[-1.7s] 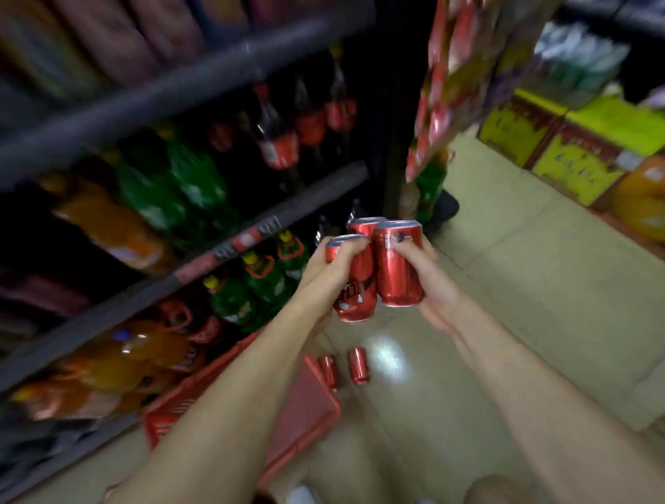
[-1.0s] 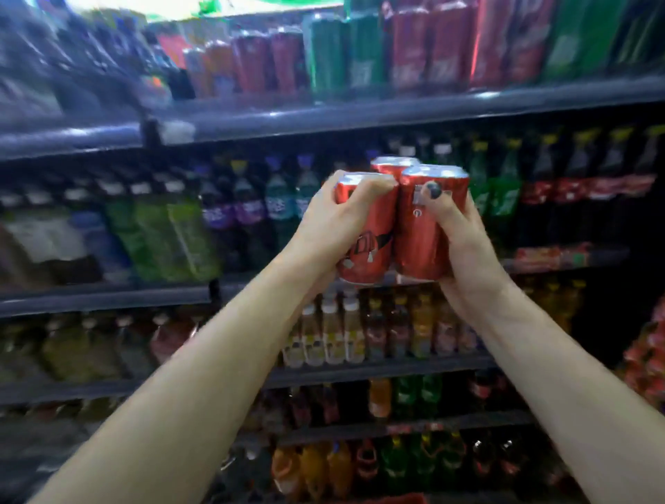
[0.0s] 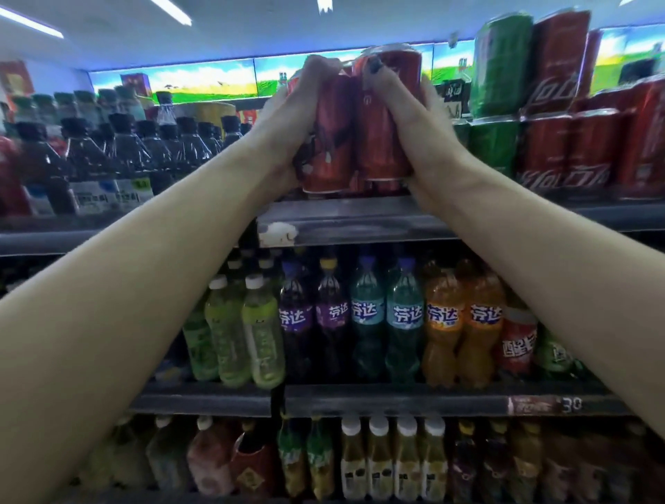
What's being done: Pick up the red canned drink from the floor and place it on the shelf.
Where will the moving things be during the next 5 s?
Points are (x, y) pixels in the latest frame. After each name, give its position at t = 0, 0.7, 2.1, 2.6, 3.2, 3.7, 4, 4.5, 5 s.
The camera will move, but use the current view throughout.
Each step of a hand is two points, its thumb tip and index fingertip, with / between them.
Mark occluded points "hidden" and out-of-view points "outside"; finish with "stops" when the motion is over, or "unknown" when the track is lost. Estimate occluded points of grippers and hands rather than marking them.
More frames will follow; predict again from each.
red soda can: (326, 133) (293, 159) (293, 167) (296, 166) (302, 167) (297, 163) hidden hidden hidden
red soda can: (389, 114) (349, 150) (395, 161) (397, 162) (402, 169) stops
red soda can: hidden hidden (332, 165) (341, 164) (354, 165) (353, 163) (359, 167) stops
left hand: (340, 67)/(351, 108) (301, 115)/(309, 143) (316, 149)/(314, 147) (320, 153)/(316, 151) (326, 155)/(324, 152) (319, 165)/(306, 142) unknown
right hand: (360, 75)/(369, 84) (304, 114)/(327, 124) (386, 155)/(393, 127) (384, 151)/(366, 114) (337, 174)/(337, 131) (335, 160)/(333, 106) unknown

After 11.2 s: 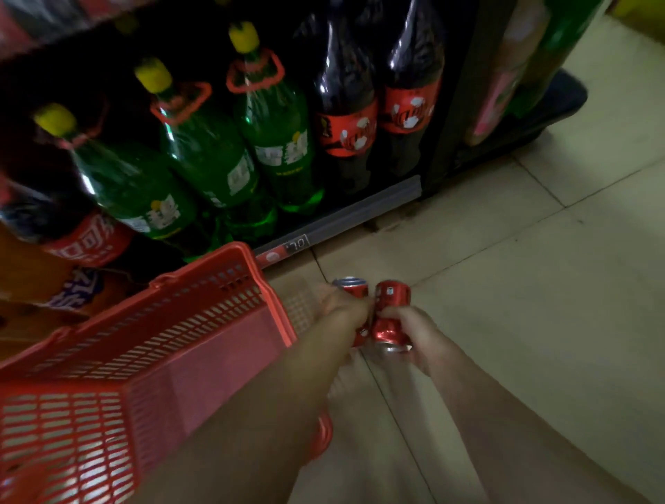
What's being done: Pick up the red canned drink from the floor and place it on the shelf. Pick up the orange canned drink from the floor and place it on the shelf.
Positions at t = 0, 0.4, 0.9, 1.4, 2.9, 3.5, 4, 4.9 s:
red soda can: (392, 316) outside hidden hidden hidden hidden hidden hidden
left hand: (374, 295)/(343, 288) outside unknown
right hand: (376, 320)/(378, 314) outside unknown

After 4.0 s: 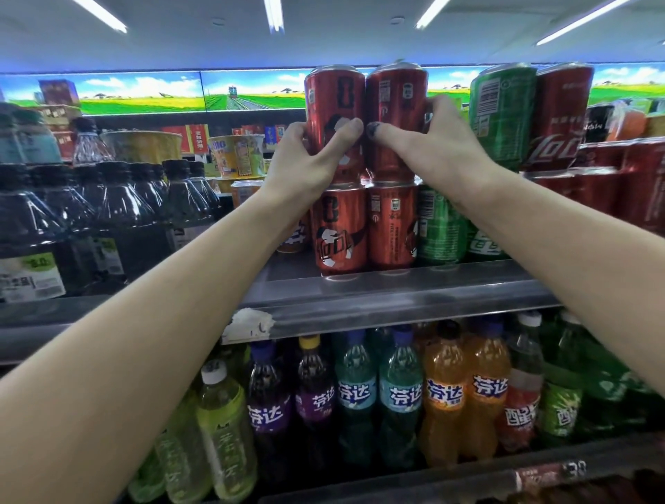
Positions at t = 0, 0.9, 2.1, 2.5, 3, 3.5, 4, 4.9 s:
orange soda can: hidden hidden outside outside outside outside outside (148, 365)
orange soda can: hidden hidden outside outside outside outside outside (208, 429)
orange soda can: hidden hidden outside outside outside outside outside (244, 416)
left hand: (361, 125)/(349, 144) (248, 377)/(233, 367) outside outside outside outside outside (110, 373)/(196, 288)
right hand: (368, 121)/(403, 110) (284, 403)/(291, 377) outside outside outside outside outside (205, 396)/(206, 348)

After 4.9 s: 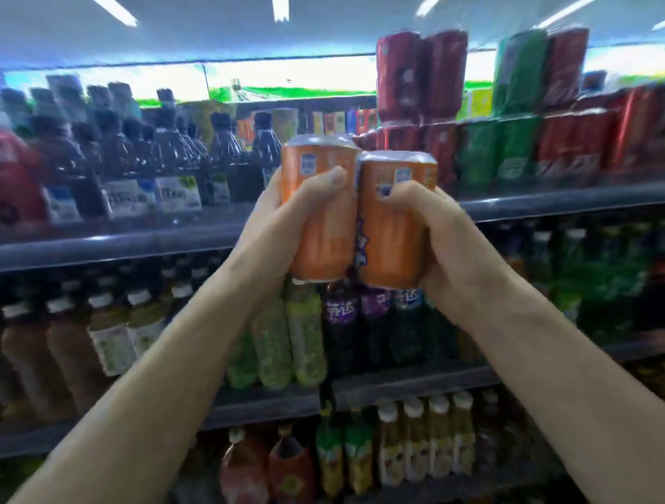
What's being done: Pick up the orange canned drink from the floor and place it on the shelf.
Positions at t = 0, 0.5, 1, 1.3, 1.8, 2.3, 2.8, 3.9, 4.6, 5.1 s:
orange soda can: (321, 209) (310, 120) (313, 153) (312, 159) (307, 167) (306, 168) (310, 168) (316, 168) (316, 168) (326, 167)
orange soda can: (361, 244) hidden hidden hidden (334, 174) hidden hidden hidden hidden hidden
orange soda can: (395, 219) (367, 123) (357, 149) (358, 150) (358, 148) (343, 152) (341, 167) (345, 164) stops
left hand: (338, 180)/(336, 172) (329, 89)/(326, 97) (332, 128)/(327, 133) (330, 133)/(324, 143) (330, 148)/(296, 136) (319, 144)/(289, 132) (307, 168)/(301, 134) (327, 171)/(308, 127) (324, 171)/(300, 130) (341, 174)/(328, 132)
right hand: (380, 200)/(364, 190) (340, 96)/(340, 104) (325, 120)/(342, 127) (325, 122)/(355, 127) (327, 119)/(366, 125) (317, 127)/(352, 122) (323, 146)/(348, 116) (337, 178)/(332, 134) (343, 174)/(339, 123) (361, 171)/(349, 131)

